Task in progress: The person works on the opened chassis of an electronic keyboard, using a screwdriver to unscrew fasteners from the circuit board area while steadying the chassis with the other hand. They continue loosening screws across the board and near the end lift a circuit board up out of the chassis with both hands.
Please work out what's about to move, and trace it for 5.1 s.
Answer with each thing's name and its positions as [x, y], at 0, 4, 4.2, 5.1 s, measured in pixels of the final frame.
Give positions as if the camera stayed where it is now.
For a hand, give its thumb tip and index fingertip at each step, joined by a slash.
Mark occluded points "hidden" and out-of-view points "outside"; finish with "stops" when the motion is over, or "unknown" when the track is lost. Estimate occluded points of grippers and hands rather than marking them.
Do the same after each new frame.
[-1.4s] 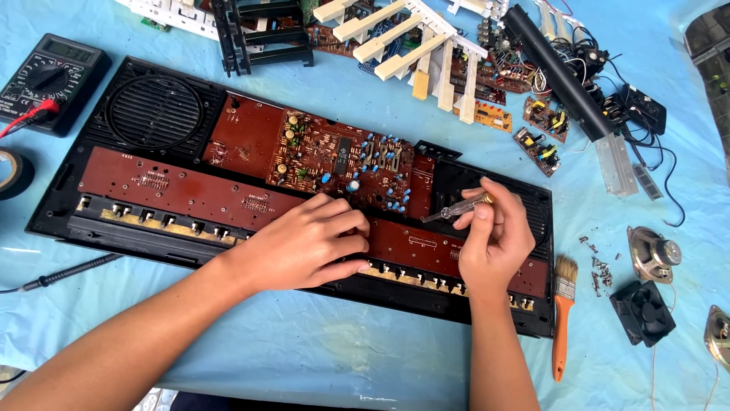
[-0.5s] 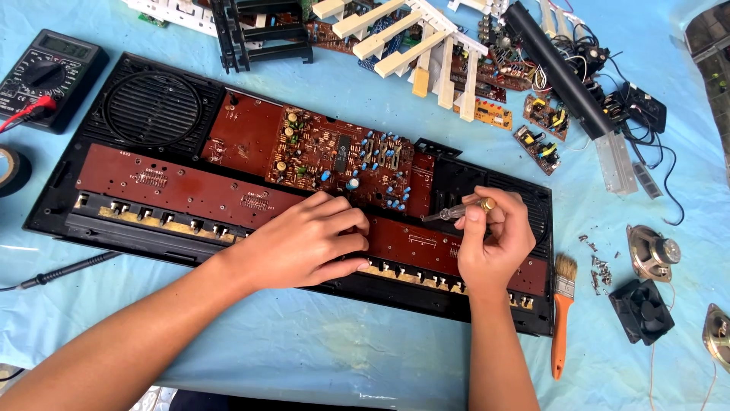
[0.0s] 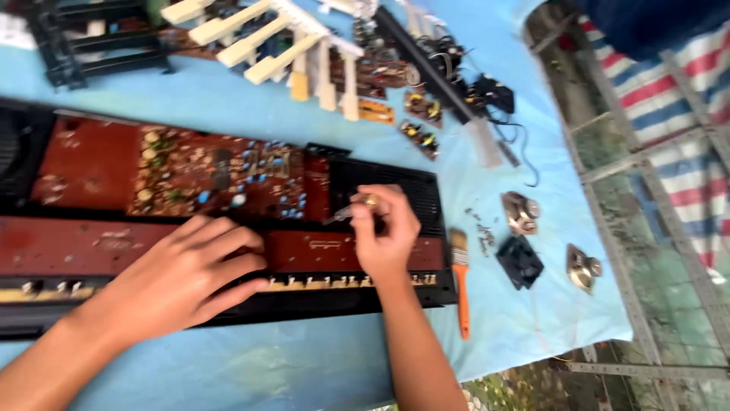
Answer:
right hand: [358, 203]/[361, 191] [382, 197]/[372, 188] [376, 198]/[365, 186] [357, 201]/[368, 193]

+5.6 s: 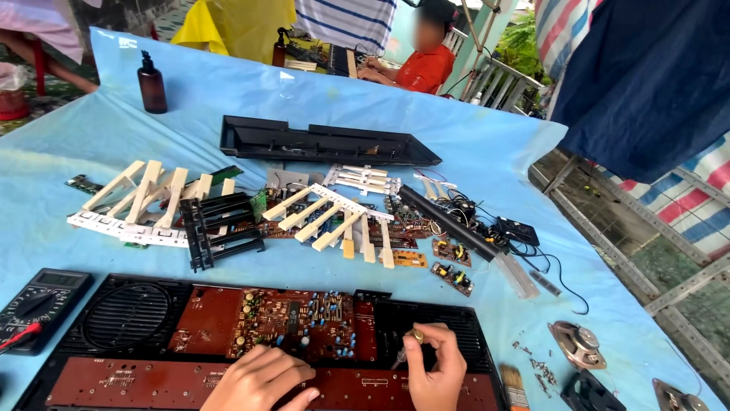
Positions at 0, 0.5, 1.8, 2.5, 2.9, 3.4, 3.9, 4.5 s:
left hand: [314, 385]/[313, 376] [314, 393]/[315, 384] [315, 396]/[314, 387] [314, 400]/[313, 389] stops
right hand: [411, 336]/[415, 327] [410, 340]/[406, 326] [412, 339]/[399, 322] [416, 341]/[408, 321] stops

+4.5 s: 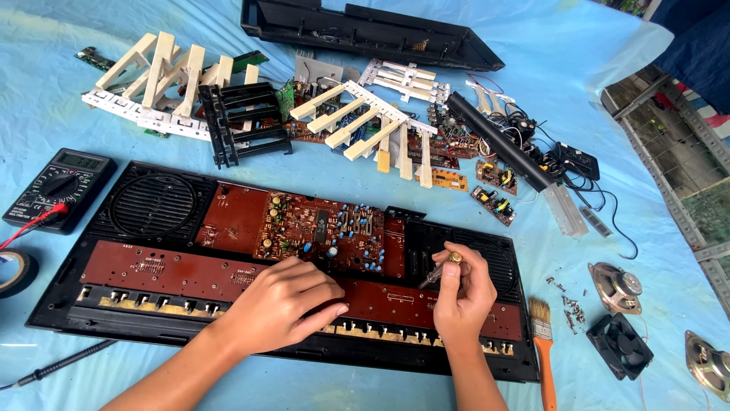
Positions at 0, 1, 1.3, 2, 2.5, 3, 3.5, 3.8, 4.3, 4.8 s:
clear-handled tester screwdriver with brass cap: [437, 272] [436, 272] [436, 272] [442, 270] [445, 267] [448, 258] [436, 259] stops
right hand: [452, 266]/[447, 248] [449, 265]/[444, 248] [449, 265]/[445, 248] [451, 260]/[446, 247] [450, 257]/[457, 245] [458, 251]/[469, 241] [444, 254]/[460, 250] stops

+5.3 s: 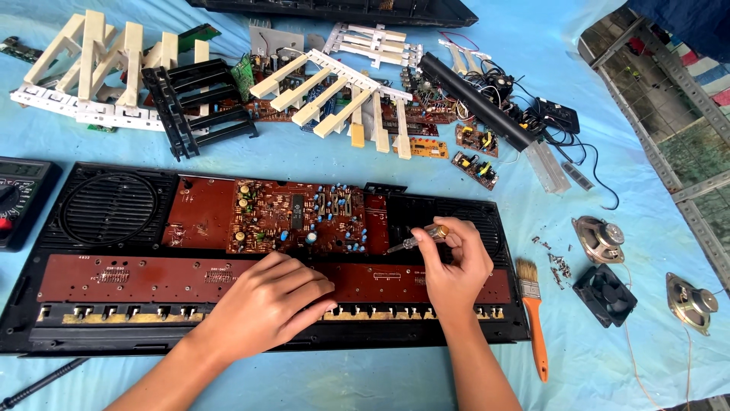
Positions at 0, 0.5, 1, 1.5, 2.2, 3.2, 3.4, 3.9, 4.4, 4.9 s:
clear-handled tester screwdriver with brass cap: [415, 241] [415, 240] [406, 248] [404, 251] [404, 253] [397, 258] stops
right hand: [419, 231]/[437, 222] [420, 231]/[437, 222] [390, 245]/[410, 236] [388, 248]/[402, 246] [386, 251]/[399, 248] stops

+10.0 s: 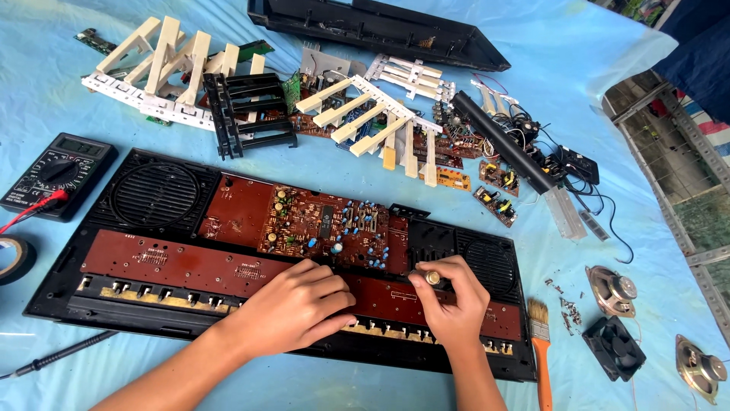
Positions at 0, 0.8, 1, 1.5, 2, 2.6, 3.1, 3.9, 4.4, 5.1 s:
clear-handled tester screwdriver with brass cap: [428, 276] [429, 272] [429, 274] [429, 283] [428, 271] [426, 266] [432, 273] [436, 271] [487, 263] [471, 277]
left hand: [355, 320]/[350, 303] [354, 319]/[351, 303] [355, 318]/[350, 303] [354, 319]/[349, 303] [353, 319]/[350, 303] [353, 318]/[349, 304] [352, 319]/[349, 303] [352, 312]/[351, 298] [349, 319]/[357, 296] [351, 326]/[360, 292]
right hand: [414, 274]/[420, 269] [413, 273]/[425, 275] [413, 274]/[422, 269] [407, 277]/[424, 279] [416, 272]/[425, 256] [419, 269]/[423, 254] [419, 273]/[435, 269] [429, 271]/[444, 263] [504, 260]/[520, 247] [480, 264]/[508, 260]

